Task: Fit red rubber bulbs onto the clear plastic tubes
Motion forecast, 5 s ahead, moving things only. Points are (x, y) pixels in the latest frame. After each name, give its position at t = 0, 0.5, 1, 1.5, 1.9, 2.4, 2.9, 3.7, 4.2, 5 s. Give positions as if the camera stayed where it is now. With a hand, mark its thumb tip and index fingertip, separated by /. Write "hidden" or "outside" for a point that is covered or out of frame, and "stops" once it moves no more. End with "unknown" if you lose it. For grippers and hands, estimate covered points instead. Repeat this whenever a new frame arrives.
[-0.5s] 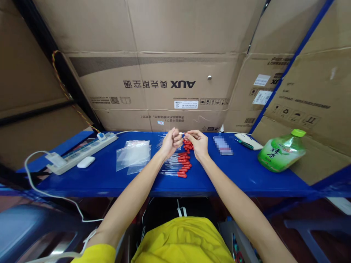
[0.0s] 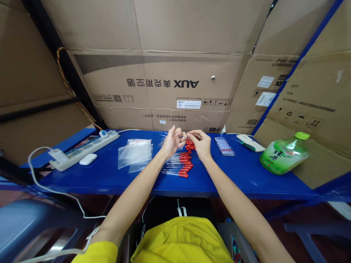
left hand: (177, 125)/(176, 136) (176, 125)/(174, 136) (177, 125)/(175, 136) (178, 126)/(173, 137) (181, 130)/(174, 139) (181, 130)/(181, 136) (183, 133)/(182, 132) (182, 136)/(182, 136) (183, 133)/(181, 133) (185, 134)/(180, 136)

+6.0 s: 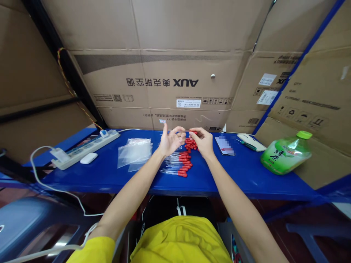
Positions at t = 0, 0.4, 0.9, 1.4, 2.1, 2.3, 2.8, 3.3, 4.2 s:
clear plastic tube: (182, 131) (180, 131) (175, 130) stops
red rubber bulb: (193, 132) (193, 133) (187, 133) stops
left hand: (169, 121)/(183, 131) (170, 123)/(178, 131) (166, 123)/(173, 132) (166, 124)/(170, 132) stops
right hand: (190, 133)/(190, 131) (188, 133)/(189, 131) (189, 133)/(189, 132) (186, 135)/(188, 135) (186, 135)/(186, 132) (186, 134)/(186, 133) (186, 135)/(187, 134) (186, 135)/(188, 135) (184, 137)/(185, 133)

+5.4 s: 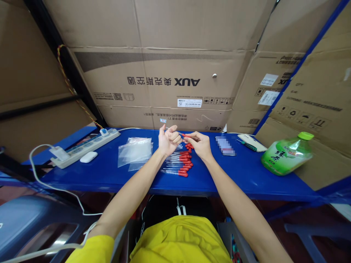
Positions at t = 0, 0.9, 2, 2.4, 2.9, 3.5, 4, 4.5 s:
clear plastic tube: (174, 132) (175, 133) (173, 151) hidden hidden hidden hidden hidden
red rubber bulb: (186, 136) (185, 135) (184, 150) hidden hidden hidden hidden hidden
left hand: (166, 124)/(170, 133) (169, 125)/(173, 134) (178, 143)/(178, 142) (176, 146)/(177, 144) (178, 149)/(180, 148) (179, 146)/(179, 146) (181, 141)/(181, 139) (180, 137)/(181, 137)
right hand: (185, 138)/(186, 137) (184, 138)/(185, 136) (183, 151)/(182, 150) (185, 149)/(183, 151) (184, 148)/(184, 150) (184, 146)/(187, 152) (184, 147)/(186, 153) (182, 148)/(180, 151)

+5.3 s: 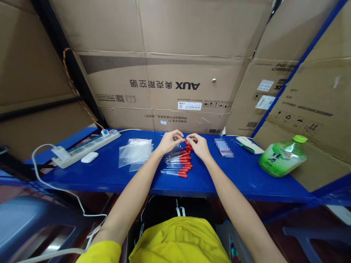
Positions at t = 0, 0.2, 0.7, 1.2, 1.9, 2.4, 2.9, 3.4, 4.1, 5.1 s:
clear plastic tube: (179, 139) (179, 138) (180, 135) (177, 136) (171, 135) (171, 136) (171, 137) (174, 136) stops
red rubber bulb: hidden hidden hidden hidden (196, 146) (198, 144) (197, 138) (184, 138) stops
left hand: (185, 141)/(183, 138) (186, 139)/(183, 137) (172, 123)/(187, 134) (169, 124)/(176, 135) (167, 125)/(167, 135) (168, 127)/(167, 135) (168, 128)/(166, 137) (174, 132)/(176, 131) (176, 134)/(172, 136) (177, 135)/(172, 137)
right hand: (187, 139)/(186, 139) (188, 137)/(187, 138) (190, 135)/(188, 138) (187, 137)/(187, 140) (195, 148)/(196, 144) (195, 148)/(198, 145) (194, 137)/(197, 139) (183, 141)/(182, 139) stops

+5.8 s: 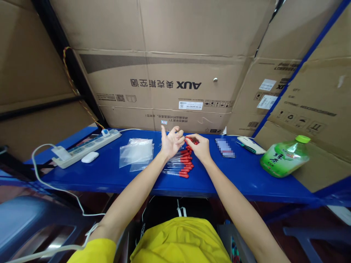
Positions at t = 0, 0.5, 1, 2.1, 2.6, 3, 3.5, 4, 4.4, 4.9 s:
left hand: (168, 125)/(177, 131) (166, 127)/(170, 136) stops
right hand: (187, 139)/(186, 138) (185, 140)/(184, 139) (184, 141)/(184, 140) (185, 141)/(184, 140) (184, 142)/(183, 140) (185, 142)/(183, 140) (184, 141)/(183, 139) (186, 141)/(184, 145) (186, 142)/(185, 148) (185, 141)/(186, 149)

